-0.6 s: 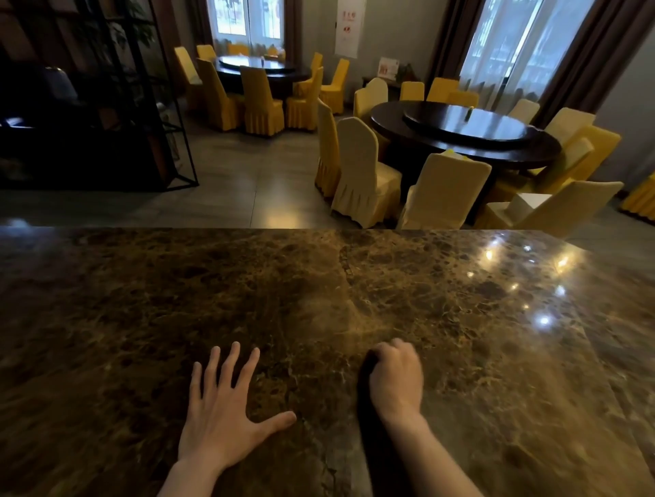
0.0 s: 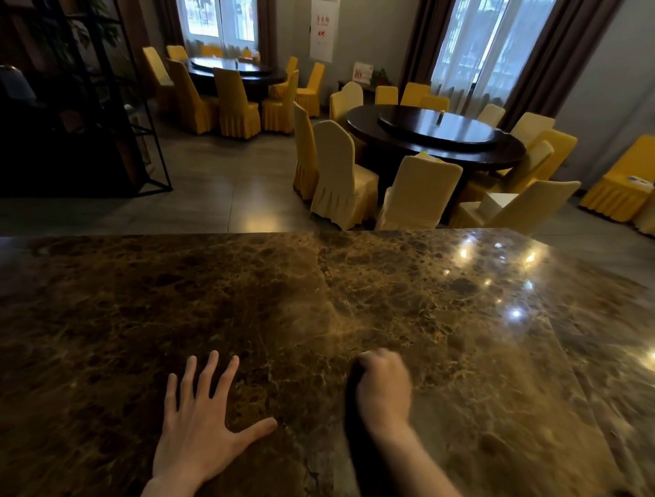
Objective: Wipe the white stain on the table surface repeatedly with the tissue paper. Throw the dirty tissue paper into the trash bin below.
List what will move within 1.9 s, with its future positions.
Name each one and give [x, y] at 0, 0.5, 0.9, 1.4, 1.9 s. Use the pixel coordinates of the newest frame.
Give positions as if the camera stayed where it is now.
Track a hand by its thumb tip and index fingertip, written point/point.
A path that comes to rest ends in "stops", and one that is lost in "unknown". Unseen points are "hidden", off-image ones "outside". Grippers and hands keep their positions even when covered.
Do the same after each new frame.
white tissue paper: hidden [446, 357] [372, 395] outside outside
right hand: [369, 371]/[357, 367] [451, 359]/[445, 358] [376, 391]/[372, 377] outside outside

